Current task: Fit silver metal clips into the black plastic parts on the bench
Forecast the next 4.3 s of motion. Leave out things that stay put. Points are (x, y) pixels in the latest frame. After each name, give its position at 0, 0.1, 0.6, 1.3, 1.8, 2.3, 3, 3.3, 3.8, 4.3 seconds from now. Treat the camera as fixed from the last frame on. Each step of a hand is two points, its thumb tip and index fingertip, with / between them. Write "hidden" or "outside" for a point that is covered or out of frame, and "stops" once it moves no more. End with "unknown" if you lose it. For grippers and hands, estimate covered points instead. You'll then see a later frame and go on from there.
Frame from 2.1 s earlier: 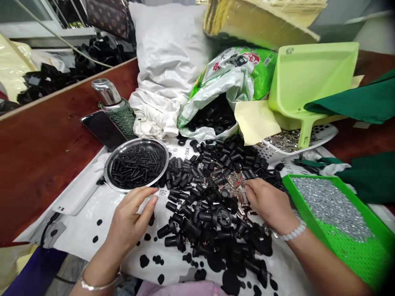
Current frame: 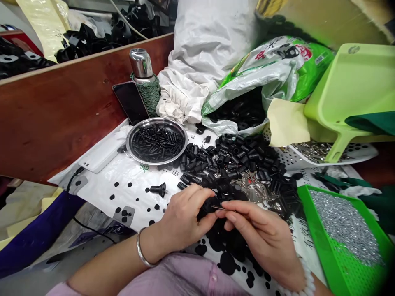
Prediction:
silver metal clip: (219, 208) (218, 207) hidden hidden hidden hidden (239, 210) (255, 204) (235, 213) hidden
black plastic part with round flange: (208, 206) (208, 206) (211, 205) (211, 211) (213, 212) (212, 209) (232, 211) (246, 204) (225, 212) (223, 220)
black plastic cylindrical part: hidden hidden hidden hidden hidden hidden hidden hidden (203, 201) (203, 211)
left hand: (215, 211)/(215, 195) (215, 211)/(215, 195) (216, 209)/(216, 194) (216, 216)/(216, 199) (201, 206)/(209, 204) (201, 205)/(212, 203) (186, 194)/(195, 187) (180, 187)/(187, 183) (196, 204)/(205, 194) (205, 216)/(214, 207)
right hand: (229, 214)/(221, 206) (229, 214)/(219, 205) (224, 212)/(210, 200) (219, 209)/(218, 210) (214, 220)/(214, 199) (215, 222)/(213, 195) (243, 218)/(238, 212) (257, 212)/(254, 204) (238, 217)/(231, 211) (238, 228)/(228, 221)

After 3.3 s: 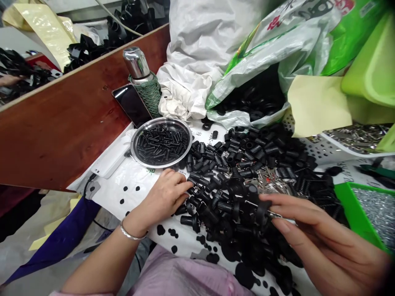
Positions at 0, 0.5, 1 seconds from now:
silver metal clip: (274, 215) (247, 227) hidden
black plastic part with round flange: (262, 214) (234, 226) (232, 235)
black plastic cylindrical part: hidden (210, 208) (209, 221)
left hand: (186, 190)/(193, 186) (202, 211)/(212, 200) (211, 228)/(221, 218)
right hand: (277, 224)/(272, 215) (252, 231)/(241, 225) (251, 246)/(238, 237)

